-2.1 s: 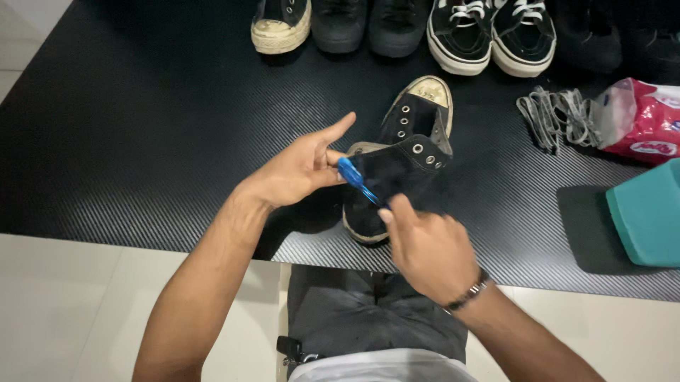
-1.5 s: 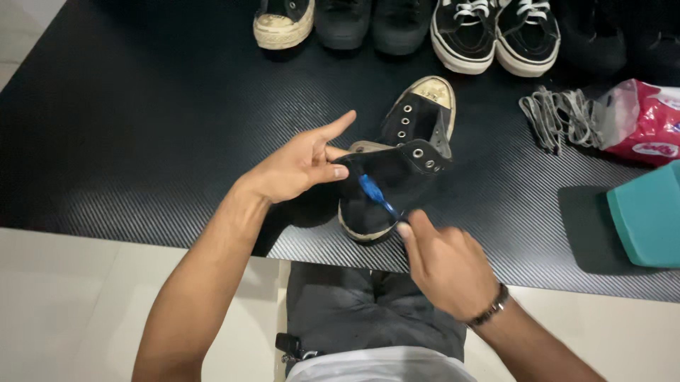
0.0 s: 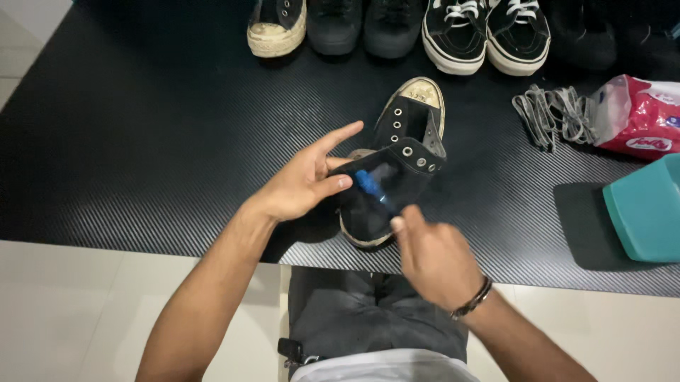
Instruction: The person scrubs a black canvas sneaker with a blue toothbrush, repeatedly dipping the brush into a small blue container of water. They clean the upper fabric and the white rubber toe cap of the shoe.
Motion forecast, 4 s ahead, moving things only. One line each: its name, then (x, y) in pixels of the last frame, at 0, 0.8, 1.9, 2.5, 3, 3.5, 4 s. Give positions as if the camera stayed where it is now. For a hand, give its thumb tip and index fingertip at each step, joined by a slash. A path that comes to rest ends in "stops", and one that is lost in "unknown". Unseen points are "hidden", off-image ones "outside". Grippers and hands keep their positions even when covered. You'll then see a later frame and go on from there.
blue toothbrush: (386, 205) (387, 181) (410, 188) (443, 197) (431, 203) (448, 203) (455, 206)
left hand: (353, 189)/(363, 132) (360, 192)/(359, 129) (357, 190)/(357, 134) (376, 181)/(389, 150) (418, 140)/(384, 160) (392, 175)/(413, 180) (388, 198)/(420, 170)
right hand: (397, 230)/(407, 237) (394, 207)/(404, 215) (418, 217)/(431, 228) (454, 227)/(457, 221) (441, 229)/(443, 219) (461, 232)/(477, 239) (470, 238)/(484, 246)

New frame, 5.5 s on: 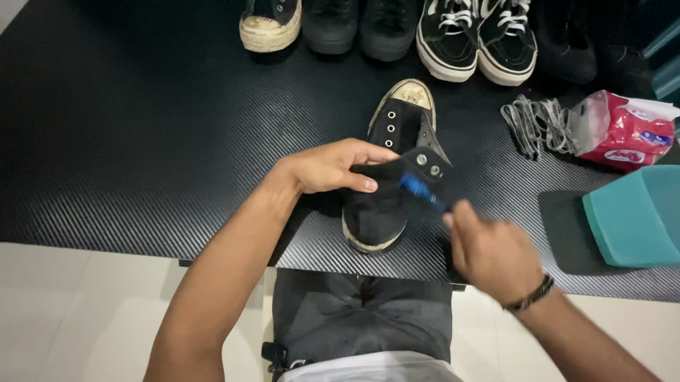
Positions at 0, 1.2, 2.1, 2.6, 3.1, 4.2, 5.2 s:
blue toothbrush: (438, 204) (434, 187) (422, 208) (431, 196) (431, 185) (409, 185) (416, 205)
left hand: (382, 200)/(414, 171) (397, 163)/(410, 173) (392, 164)/(407, 172) (393, 163)/(408, 169) (393, 162)/(408, 171) (356, 97)/(410, 174) (412, 160)/(413, 170)
right hand: (447, 233)/(461, 237) (446, 213)/(458, 215) (440, 234)/(450, 228) (446, 225)/(456, 224) (440, 213)/(456, 217) (421, 212)/(436, 216) (431, 228)/(442, 226)

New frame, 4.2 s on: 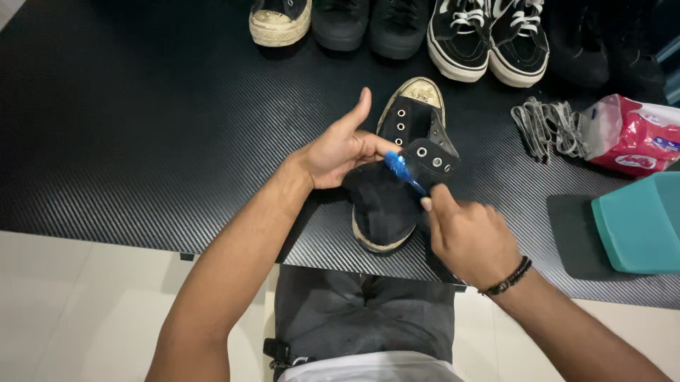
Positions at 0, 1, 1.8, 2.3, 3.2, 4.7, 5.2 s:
black canvas high-top sneaker: (402, 166) (400, 166) (413, 161) (421, 145) (438, 138) (442, 145) (440, 147)
blue toothbrush: (416, 186) (423, 206) (432, 206) (484, 205) (485, 195) (484, 213) (494, 196)
left hand: (367, 96)/(419, 175) (420, 161)/(421, 170) (428, 150)/(423, 164) (400, 158)/(410, 183) (466, 116)/(478, 150) (437, 170)/(467, 178) (431, 168)/(469, 176)
right hand: (428, 213)/(442, 218) (437, 229)/(448, 228) (443, 230)/(457, 239) (493, 239)/(507, 248) (487, 223)/(489, 226) (491, 248)/(497, 247) (500, 226)/(509, 230)

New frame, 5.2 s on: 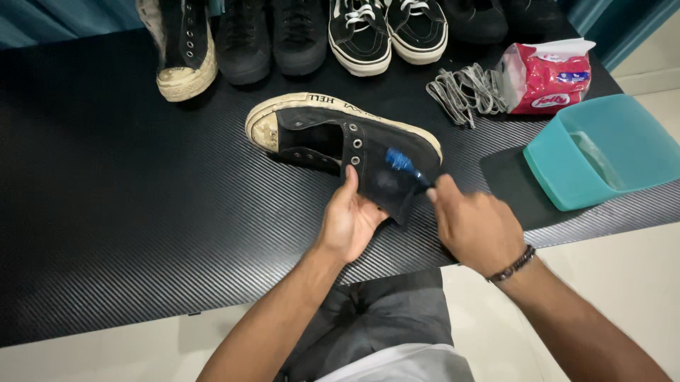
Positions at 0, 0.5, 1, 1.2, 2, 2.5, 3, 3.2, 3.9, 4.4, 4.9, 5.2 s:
black canvas high-top sneaker: (353, 149) (352, 150) (337, 143) (321, 149) (321, 140) stops
blue toothbrush: (421, 177) (397, 217) (387, 183) (366, 194) (379, 188) (371, 191) (389, 185) (395, 185) (406, 185) (386, 215) (397, 192) (377, 205)
left hand: (351, 171)/(390, 166) (353, 172)/(386, 169) (330, 165)/(364, 164) (305, 181)/(341, 177) (316, 173)/(346, 170) (319, 168)/(354, 167) (319, 170)/(353, 168) (313, 165)/(352, 162) (307, 163)/(353, 157) (309, 161)/(355, 154) (309, 162)/(356, 156) (310, 165)/(358, 161)
right hand: (433, 205)/(446, 205) (415, 240)/(424, 240) (400, 200)/(409, 207) (379, 209)/(389, 218) (399, 217)/(402, 210) (390, 216)/(398, 210) (404, 211)/(410, 206) (414, 214)/(422, 206) (422, 212)/(431, 208) (402, 238)/(411, 235) (417, 214)/(424, 215) (394, 229)/(400, 226)

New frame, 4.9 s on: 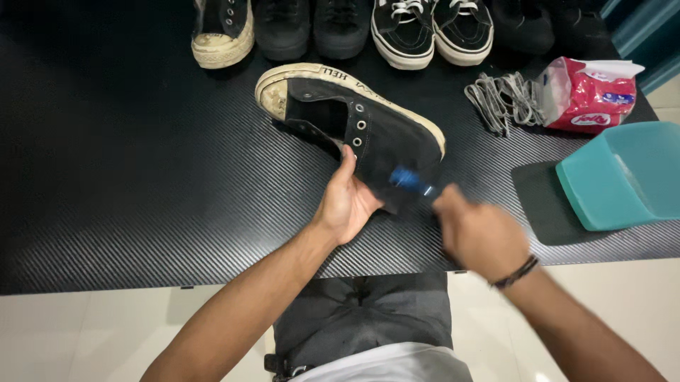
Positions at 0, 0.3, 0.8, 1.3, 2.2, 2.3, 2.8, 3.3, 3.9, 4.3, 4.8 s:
blue toothbrush: (428, 191) (406, 201) (422, 170) (392, 198) (417, 164) (411, 167) (402, 181) (408, 173) (430, 165) (429, 176) (409, 198)
right hand: (446, 215)/(452, 217) (421, 227)/(427, 225) (431, 195)/(443, 197) (406, 222)/(413, 219) (428, 187)/(440, 190) (424, 190)/(434, 194) (414, 205)/(425, 205) (422, 198)/(430, 194) (437, 187)/(450, 192) (437, 204)/(446, 202) (427, 228)/(432, 217)

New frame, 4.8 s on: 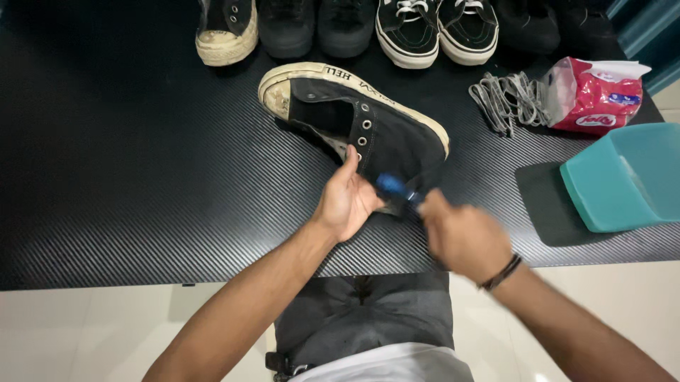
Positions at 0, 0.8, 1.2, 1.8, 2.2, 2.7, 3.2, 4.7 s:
blue toothbrush: (412, 197) (436, 180) (421, 209) (416, 218) (408, 192) (412, 196) (433, 168) (542, 168)
left hand: (350, 149)/(396, 152) (351, 145)/(399, 147) (351, 149)/(394, 150) (355, 146)/(400, 150) (353, 145)/(399, 149) (356, 148)/(399, 150) (355, 149)/(401, 154) (470, 143)/(478, 152)
right hand: (429, 228)/(435, 217) (447, 205)/(457, 206) (436, 233)/(445, 233) (432, 241)/(444, 244) (426, 216)/(437, 219) (428, 220)/(436, 215) (440, 191)/(453, 197) (555, 215)/(552, 162)

